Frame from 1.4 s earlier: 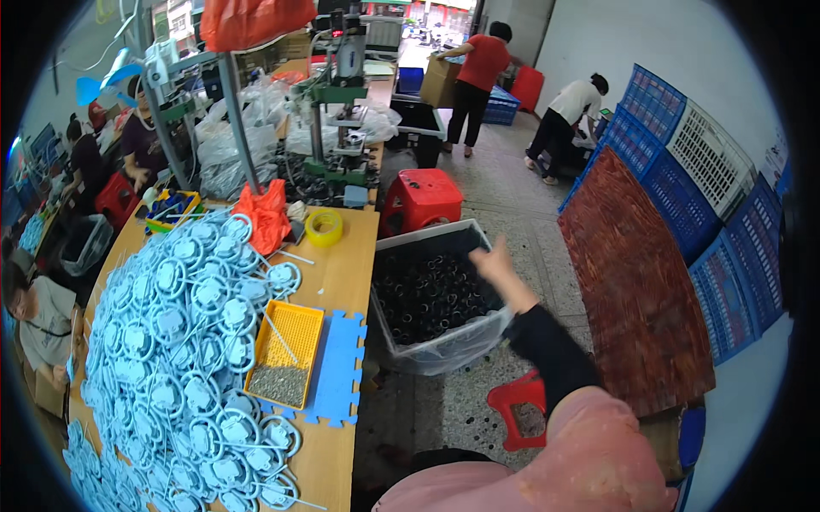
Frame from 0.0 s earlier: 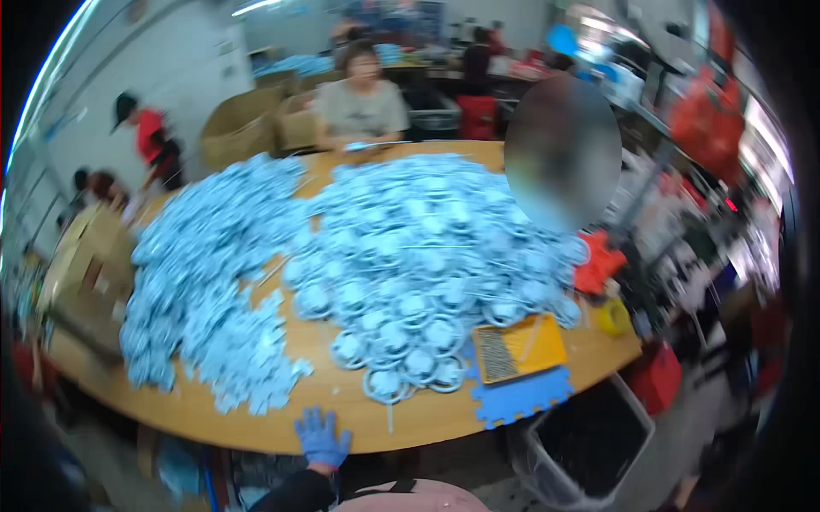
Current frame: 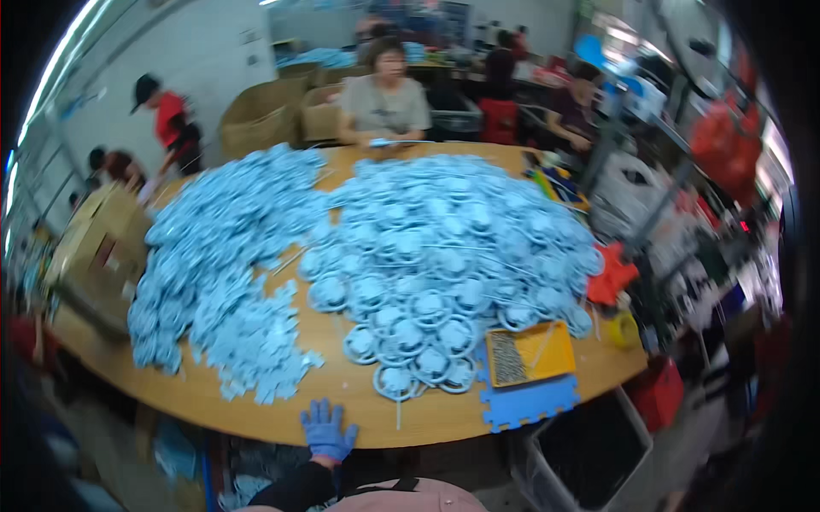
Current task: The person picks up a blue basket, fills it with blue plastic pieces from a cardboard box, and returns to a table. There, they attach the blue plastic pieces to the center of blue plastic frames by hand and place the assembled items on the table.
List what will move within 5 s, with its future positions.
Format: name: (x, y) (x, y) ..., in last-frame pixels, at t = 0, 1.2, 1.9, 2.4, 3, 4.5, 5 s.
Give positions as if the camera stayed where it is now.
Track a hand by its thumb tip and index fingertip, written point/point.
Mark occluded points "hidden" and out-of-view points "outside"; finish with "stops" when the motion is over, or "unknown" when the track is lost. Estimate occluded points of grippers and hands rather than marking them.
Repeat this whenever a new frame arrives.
blue plastic ring frame with stem: hidden hidden hidden (280, 250) (271, 284) (233, 327) (236, 333)
left hand: (355, 428)/(337, 407) (225, 362)/(219, 354) (210, 345)/(196, 335) (209, 336)/(194, 331) (206, 326)/(202, 325) (231, 327)/(236, 319) (223, 341)/(222, 336)
right hand: (647, 430)/(653, 428) (341, 324)/(340, 310) (302, 259)/(300, 244) (290, 234)/(293, 230) (277, 269)/(282, 266) (238, 338)/(227, 326) (244, 343)/(237, 332)

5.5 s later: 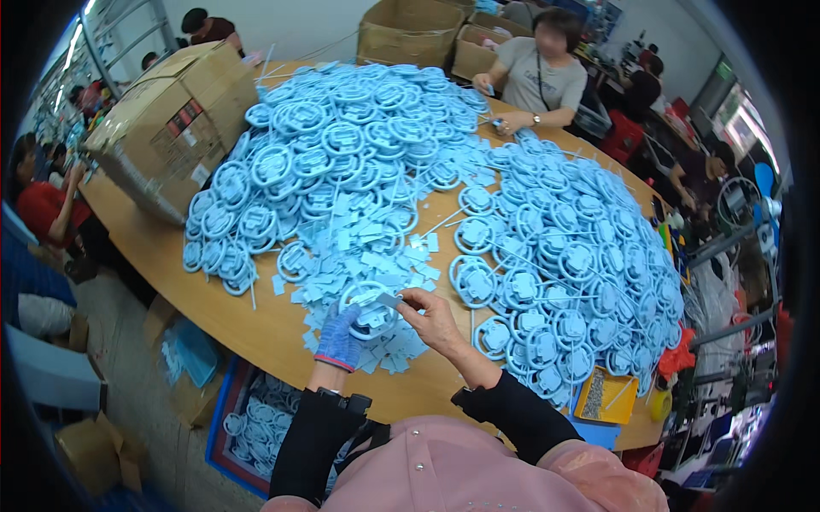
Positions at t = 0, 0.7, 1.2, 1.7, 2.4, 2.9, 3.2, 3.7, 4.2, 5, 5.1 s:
blue plastic ring frame with stem: (369, 310) (403, 289) (426, 307) (427, 302) (441, 307) (590, 263) hidden hidden hidden hidden hidden
small flat blue plastic cover: (388, 301) (413, 306) (430, 309) (430, 307) (442, 309) (590, 264) hidden hidden hidden hidden hidden
blue plastic ring frame with stem: (296, 261) (296, 261) (296, 261) (296, 261) (296, 261) (296, 261) (296, 261) (304, 256) (338, 266) (361, 273) (363, 274)
left hand: (357, 306)/(357, 293) (405, 307)/(384, 279) (431, 319)/(420, 291) (433, 318)/(419, 294) (450, 320)/(428, 291) (373, 288)/(351, 270) (296, 269)/(274, 261) (304, 253)/(296, 265) (336, 278)/(329, 278) (353, 285)/(346, 275) (355, 286)/(348, 275)
right hand: (399, 309)/(397, 301) (415, 303)/(421, 304) (441, 315)/(435, 301) (442, 317)/(451, 309) (455, 312)/(450, 310) (598, 287)/(590, 277) (507, 277)/(506, 270) (346, 252)/(351, 238) (398, 259)/(399, 261) (384, 272)/(387, 273) (383, 273)/(388, 271)

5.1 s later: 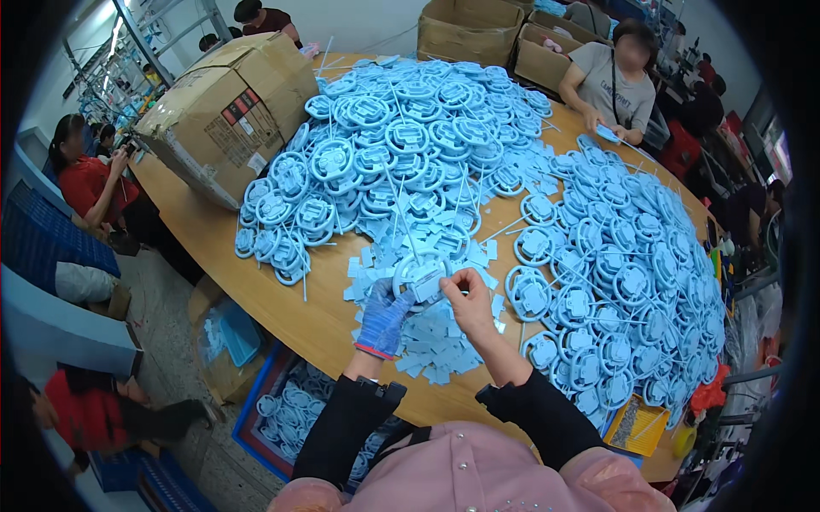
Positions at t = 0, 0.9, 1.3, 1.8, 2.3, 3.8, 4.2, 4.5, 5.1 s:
blue plastic ring frame with stem: (420, 280) (508, 292) hidden hidden hidden hidden hidden hidden hidden
small flat blue plastic cover: (428, 288) (505, 297) hidden hidden hidden hidden hidden hidden hidden
blue plastic ring frame with stem: hidden (450, 243) (450, 243) (446, 244) (432, 290) (483, 289) (536, 299) (551, 301) (669, 277)
small flat blue plastic cover: hidden hidden hidden hidden (439, 290) (494, 294) (541, 302) (552, 304) (670, 278)
left hand: (410, 291)/(404, 279) (484, 312)/(463, 278) (456, 309)/(456, 273) (413, 289)/(409, 260) (433, 297)/(418, 276) (463, 301)/(450, 274) (519, 308)/(503, 283) (544, 313)/(530, 287) (498, 370)/(506, 341)
right hand: (440, 281)/(446, 279) (519, 296)/(524, 292) (472, 332)/(487, 298) (447, 247)/(463, 237) (447, 296)/(446, 290) (476, 303)/(475, 287) (520, 312)/(520, 306) (543, 318)/(543, 312) (568, 282)/(567, 272)

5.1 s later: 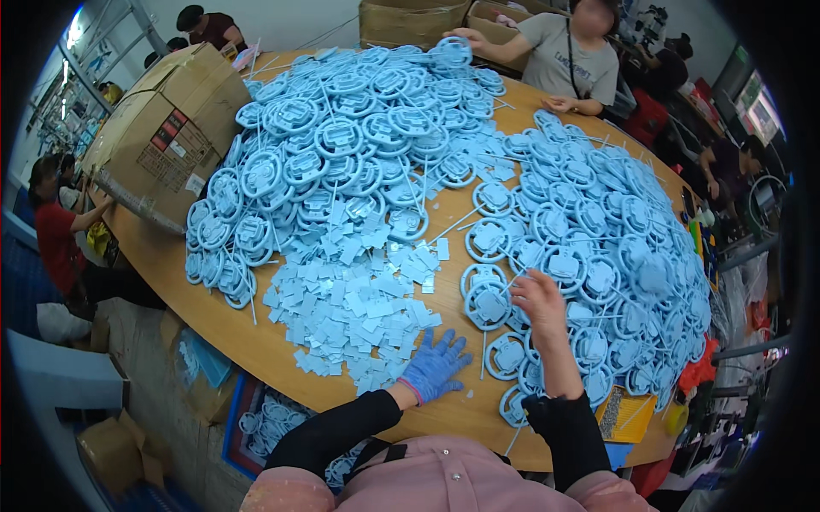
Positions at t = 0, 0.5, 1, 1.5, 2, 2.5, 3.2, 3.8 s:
blue plastic ring frame with stem: (407, 221) (405, 221) (397, 260) (313, 300) (375, 314) (396, 297) (442, 296) (657, 273)
small flat blue plastic cover: hidden hidden hidden (420, 275) (433, 285) (408, 303) (442, 299) (657, 275)
left hand: (464, 379)/(470, 348) (399, 323)/(401, 302) (407, 306)/(402, 274) (315, 308)/(311, 295) (362, 317)/(364, 301) (392, 303)/(380, 287) (442, 309)/(418, 279) (403, 317)/(391, 277)
right hand: (532, 284)/(531, 271) (408, 252)/(424, 236) (404, 270)/(408, 267) (423, 280)/(431, 264) (435, 293)/(435, 291) (418, 300)/(421, 302) (445, 298)/(444, 295) (534, 247)/(534, 238)

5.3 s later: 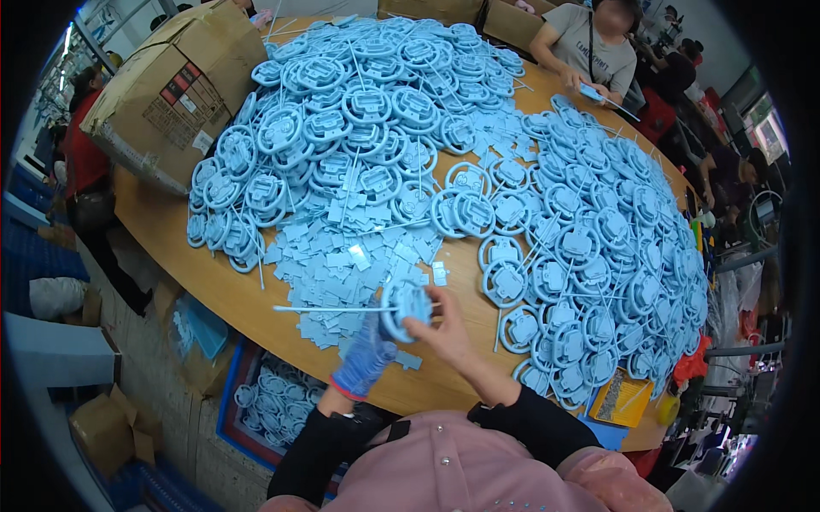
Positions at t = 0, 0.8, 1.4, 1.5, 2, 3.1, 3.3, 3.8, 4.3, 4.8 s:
blue plastic ring frame with stem: (405, 311) (392, 292) (447, 306) (442, 296) (451, 302) hidden hidden hidden hidden hidden
small flat blue plastic cover: hidden (432, 292) (458, 304) (451, 298) (453, 305) hidden hidden hidden hidden hidden
blue plastic ring frame with stem: (471, 212) (471, 212) (471, 212) (471, 212) (471, 212) (472, 213) (467, 215) (355, 308) (404, 298) (448, 298)
small flat blue plastic cover: hidden hidden hidden hidden hidden hidden (444, 270) (441, 271) (437, 293) (450, 305)
left hand: (394, 330)/(379, 298) (378, 283)/(387, 278) (445, 298)/(451, 282) (443, 296)/(447, 279) (455, 319)/(451, 285) (444, 245)/(432, 247) (415, 241)/(421, 251) (349, 307)/(355, 288) (398, 305)/(399, 284) (457, 308)/(452, 285)
right hand: (408, 323)/(418, 290) (441, 291)/(435, 288) (457, 306)/(473, 290) (462, 301)/(476, 295) (474, 301)/(478, 291) (471, 237)/(485, 199) (461, 244)/(478, 203) (435, 284)/(441, 255) (451, 279)/(447, 280) (461, 298)/(465, 289)

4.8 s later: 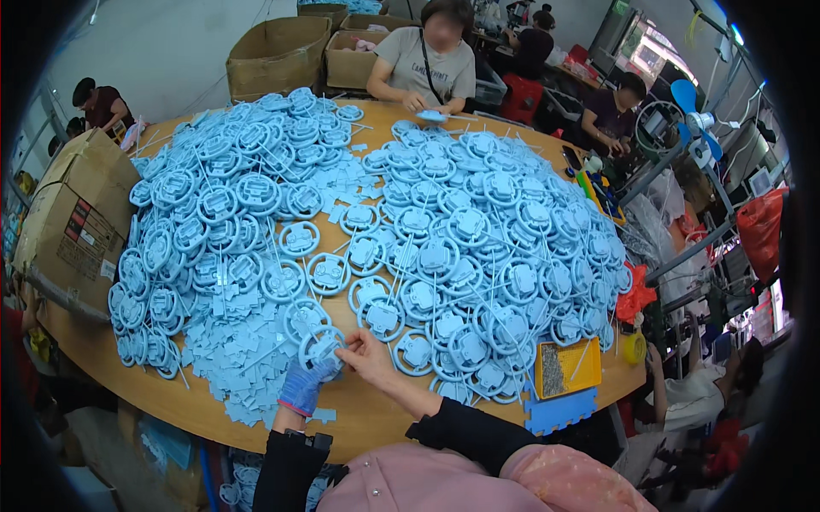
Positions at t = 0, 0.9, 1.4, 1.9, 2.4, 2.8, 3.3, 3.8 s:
blue plastic ring frame with stem: (323, 351) (376, 334) (484, 267) (511, 309) (535, 350) (552, 381) (559, 377) (562, 370)
small flat blue plastic cover: (331, 356) (376, 337) (482, 270) (509, 309) (534, 350) (552, 381) (560, 376) (563, 371)
blue plastic ring frame with stem: (305, 320) (305, 320) (305, 320) (305, 320) (313, 299) (323, 385) (369, 409) (397, 401)
left hand: (333, 357)/(327, 337) (386, 345)/(373, 319) (381, 356)/(369, 332) (280, 395)/(251, 380) (303, 388)/(259, 369) (309, 382)/(302, 366) (361, 406)/(358, 385) (386, 397)/(382, 381)
right hand: (341, 347)/(345, 337) (393, 329)/(390, 337) (494, 283)/(488, 280) (368, 338)/(369, 322) (317, 315)/(317, 297) (327, 387)/(317, 381) (540, 376)/(556, 363) (547, 375)/(568, 355)

